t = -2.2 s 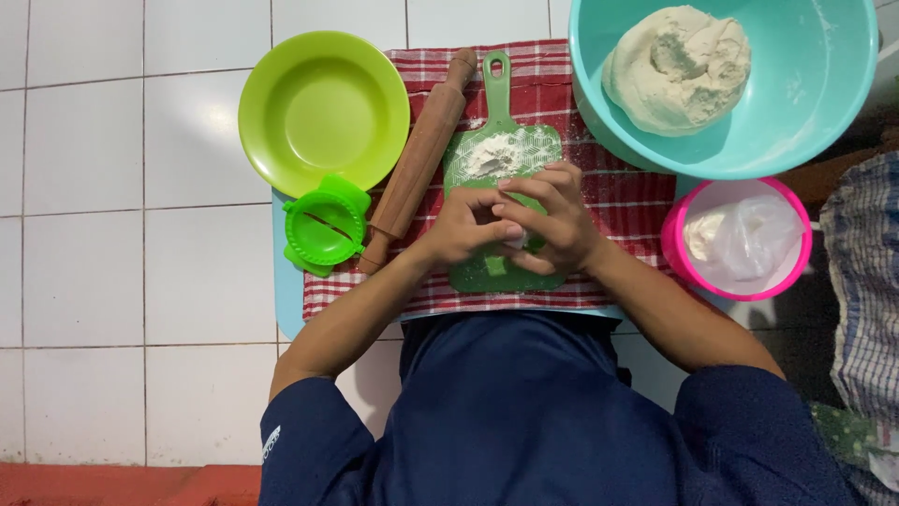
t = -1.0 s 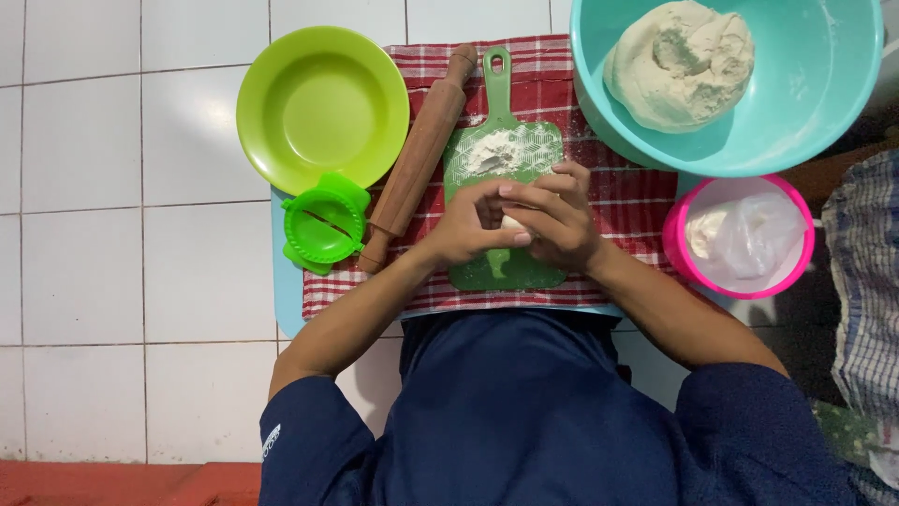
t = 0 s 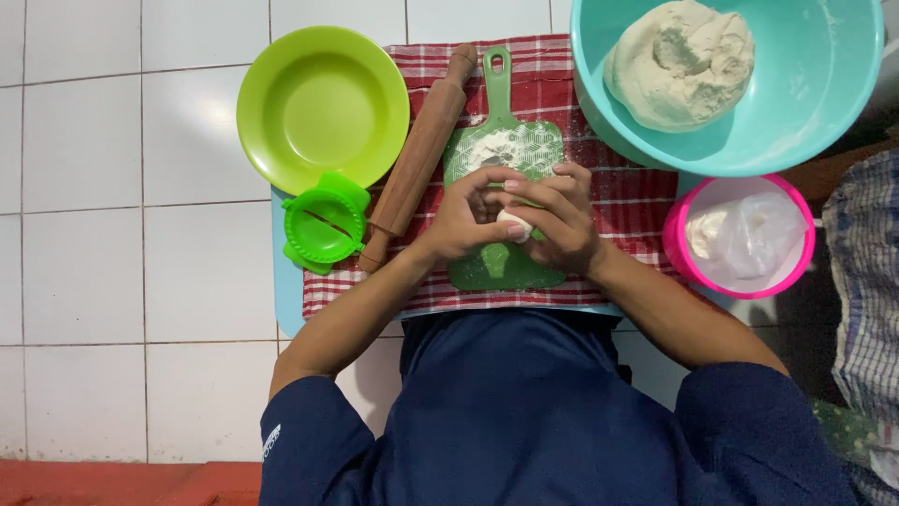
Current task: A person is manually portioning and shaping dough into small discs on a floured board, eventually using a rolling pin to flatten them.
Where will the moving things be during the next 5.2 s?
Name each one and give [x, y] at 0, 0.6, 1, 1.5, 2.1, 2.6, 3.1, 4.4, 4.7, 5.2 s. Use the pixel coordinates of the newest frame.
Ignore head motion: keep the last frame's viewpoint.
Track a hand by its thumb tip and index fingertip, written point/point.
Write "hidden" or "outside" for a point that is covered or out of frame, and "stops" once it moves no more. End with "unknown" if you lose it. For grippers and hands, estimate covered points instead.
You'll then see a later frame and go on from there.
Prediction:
small piece of dough: [514, 224] [514, 217] [514, 202] [515, 209] [516, 209] [514, 226] [510, 233] [511, 229] [500, 223] [509, 226]
left hand: [521, 230]/[523, 172] [525, 238]/[524, 187] [518, 209]/[521, 184] [517, 219]/[517, 197] [521, 217]/[515, 178] [522, 215]/[526, 214] [524, 246]/[529, 218] [529, 232]/[537, 194] [523, 236]/[525, 193] [523, 235]/[530, 186]
right hand: [506, 226]/[506, 209] [502, 228]/[515, 201] [508, 217]/[519, 186] [511, 225]/[520, 196] [496, 238]/[514, 179] [493, 230]/[502, 191] [495, 236]/[494, 211] [493, 229]/[501, 211] [496, 233]/[497, 214] [502, 230]/[504, 218]

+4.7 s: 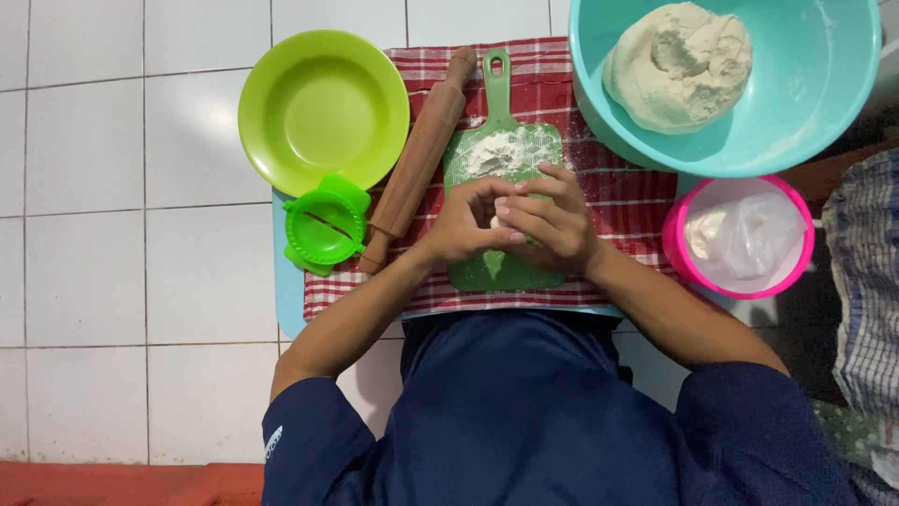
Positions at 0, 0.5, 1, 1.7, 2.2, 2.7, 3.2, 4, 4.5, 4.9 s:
small piece of dough: [500, 224] [509, 226] [504, 218] [509, 220] [517, 222] [513, 214] [516, 214] [510, 215] [522, 216] [507, 220]
left hand: [523, 236]/[525, 193] [523, 236]/[530, 187] [521, 235]/[525, 178] [521, 224]/[526, 177] [518, 219]/[522, 192] [518, 221]/[522, 194] [515, 220]/[521, 190] [524, 225]/[533, 205] [516, 209]/[536, 210] [522, 229]/[530, 203]
right hand: [496, 233]/[497, 214] [502, 230]/[504, 218] [505, 227]/[507, 211] [505, 223]/[506, 210] [499, 222]/[512, 209] [504, 216]/[518, 205] [502, 218]/[522, 210] [506, 220]/[510, 205] [508, 212]/[512, 198] [505, 218]/[499, 199]

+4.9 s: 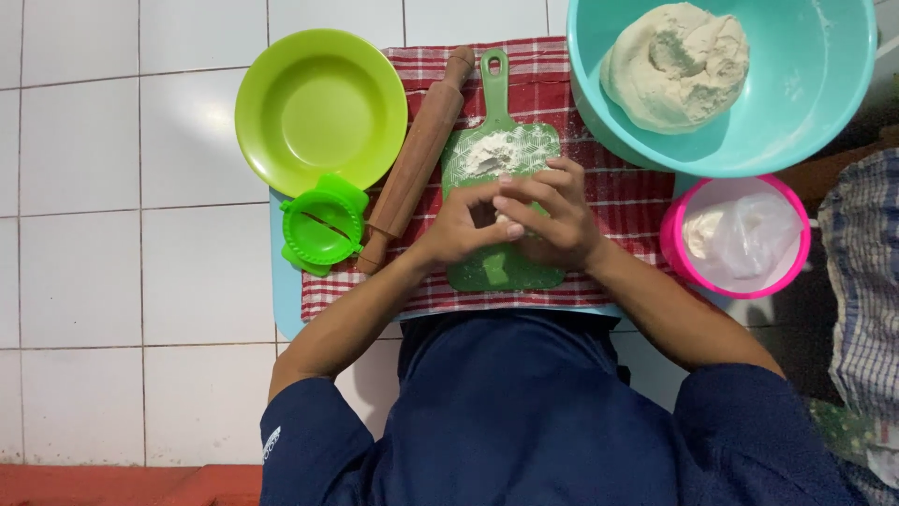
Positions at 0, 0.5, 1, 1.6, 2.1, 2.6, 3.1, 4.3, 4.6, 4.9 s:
small piece of dough: [506, 221] [511, 223] [516, 232] [515, 236] [514, 225] [505, 222] [514, 232] [514, 237] [527, 226] [524, 222]
left hand: [520, 229]/[528, 203] [529, 234]/[532, 198] [529, 246]/[533, 216] [524, 235]/[524, 222] [525, 230]/[524, 215] [523, 235]/[517, 218] [531, 241]/[527, 224] [525, 250]/[536, 212] [529, 227]/[530, 202] [528, 224]/[529, 197]
right hand: [504, 218]/[497, 199] [506, 225]/[502, 207] [510, 231]/[507, 211] [503, 231]/[499, 210] [500, 225]/[498, 199] [500, 230]/[497, 202] [509, 236]/[502, 218] [505, 240]/[503, 226] [506, 228]/[521, 194] [509, 223]/[513, 203]

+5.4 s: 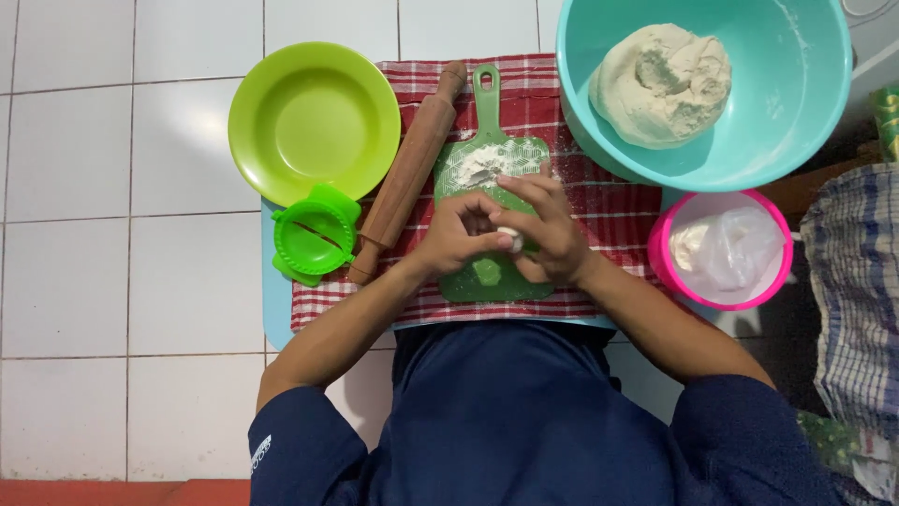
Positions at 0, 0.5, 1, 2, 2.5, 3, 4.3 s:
small piece of dough: [510, 239] [508, 228] [510, 205] [512, 211] [511, 210] [517, 206] [504, 218]
left hand: [512, 238]/[507, 214] [502, 215]/[506, 205] [500, 205]/[498, 175] [507, 216]/[508, 209] [513, 228]/[508, 206] [507, 204]/[514, 191] [505, 223]/[504, 214]
right hand: [497, 238]/[488, 215] [494, 247]/[496, 205] [509, 210]/[511, 188] [509, 213]/[512, 217] [513, 210]/[514, 213] [510, 210]/[514, 190] [500, 222]/[500, 222]

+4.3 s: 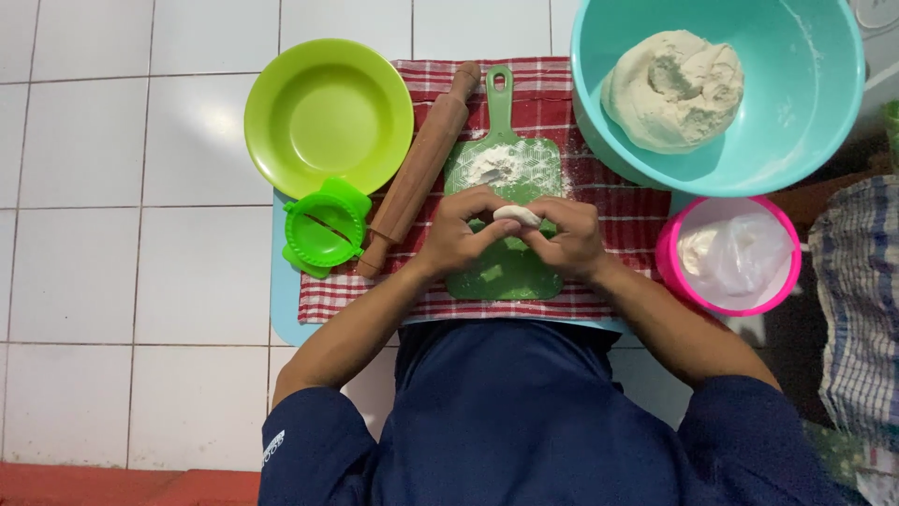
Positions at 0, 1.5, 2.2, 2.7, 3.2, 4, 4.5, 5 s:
right hand: [512, 220]/[513, 220] [521, 218]/[514, 210] [520, 223]/[518, 233] [517, 221]/[519, 203] [520, 215]/[523, 211] [523, 210]/[519, 205] [518, 223]/[513, 217] [509, 232]/[518, 243]

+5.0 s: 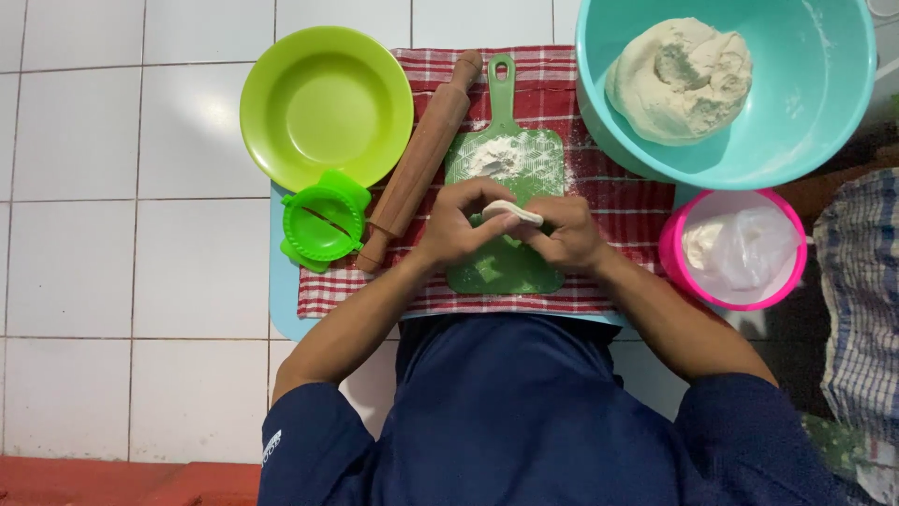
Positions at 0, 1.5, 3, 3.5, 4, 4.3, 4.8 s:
small piece of dough: [513, 214] [518, 209] [504, 242] [499, 235] [508, 219] [520, 209] [523, 227]
left hand: [515, 216]/[515, 203] [521, 216]/[518, 195] [506, 208]/[473, 236] [486, 189]/[471, 234] [499, 200]/[492, 216] [515, 210]/[520, 188] [524, 215]/[523, 216]
right hand: [510, 224]/[519, 235] [524, 204]/[523, 214] [505, 244]/[509, 252] [494, 246]/[509, 252] [501, 235]/[518, 241] [518, 214]/[527, 226] [530, 212]/[532, 232]

